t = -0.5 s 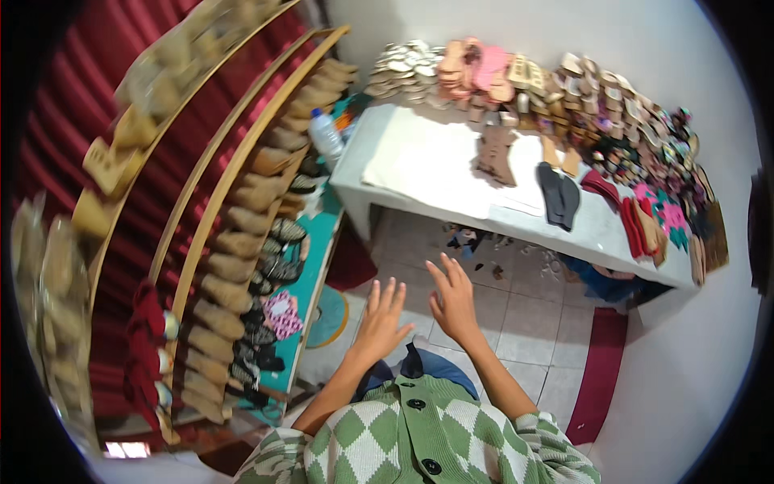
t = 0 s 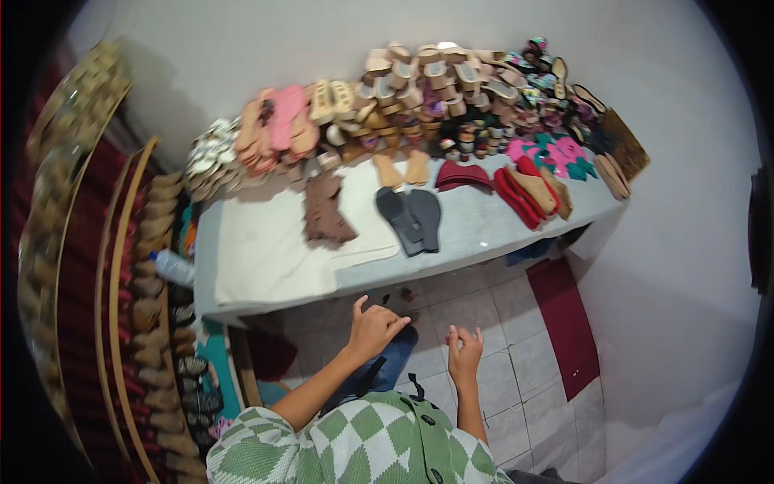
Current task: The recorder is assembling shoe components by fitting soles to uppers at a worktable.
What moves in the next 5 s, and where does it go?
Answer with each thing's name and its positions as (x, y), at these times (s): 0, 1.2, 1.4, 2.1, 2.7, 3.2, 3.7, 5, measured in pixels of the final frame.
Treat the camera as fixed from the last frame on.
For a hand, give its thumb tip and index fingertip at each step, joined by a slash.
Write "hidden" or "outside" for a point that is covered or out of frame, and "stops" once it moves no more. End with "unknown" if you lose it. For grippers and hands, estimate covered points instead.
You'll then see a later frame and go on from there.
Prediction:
red insole: (515, 198) (515, 198) (515, 198) (503, 210) (505, 207) (503, 208) (495, 205) (466, 207)
wooden shoe last: (533, 190) (533, 190) (531, 184) (525, 183) (523, 188) (525, 197) (518, 191) (516, 190)
left hand: (408, 324)/(396, 331) (512, 209)/(508, 198) (516, 212)/(507, 202) (504, 211)/(488, 208) (504, 212)/(499, 207) (498, 212)/(494, 209) (491, 206)/(486, 206) (462, 222)/(452, 218)
right hand: (448, 336)/(449, 336) (540, 206)/(540, 199) (540, 206)/(543, 200) (532, 200)/(537, 196) (533, 202)/(536, 201) (535, 203)/(537, 203) (529, 201)/(534, 200) (487, 231)/(486, 206)

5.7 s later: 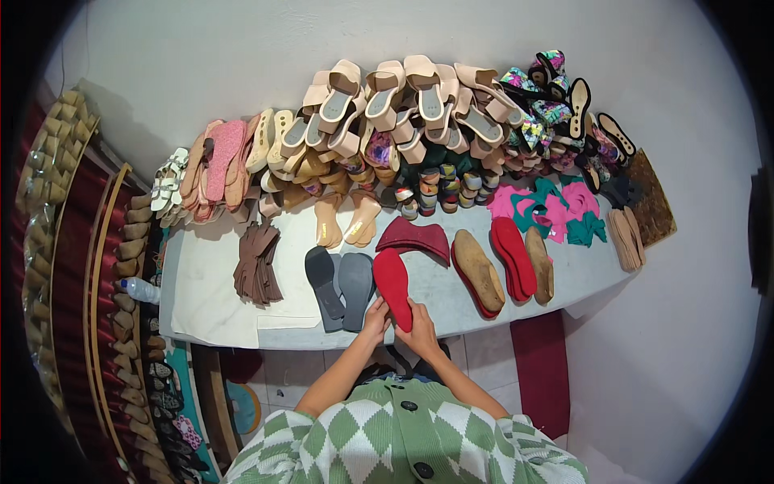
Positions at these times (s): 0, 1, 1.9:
red insole: (393, 288) (404, 291) (409, 301)
left hand: (389, 301)/(388, 295) (400, 306)/(397, 308) (398, 304)/(390, 305)
right hand: (401, 327)/(411, 299) (404, 334)/(420, 305) (482, 289)/(497, 272)

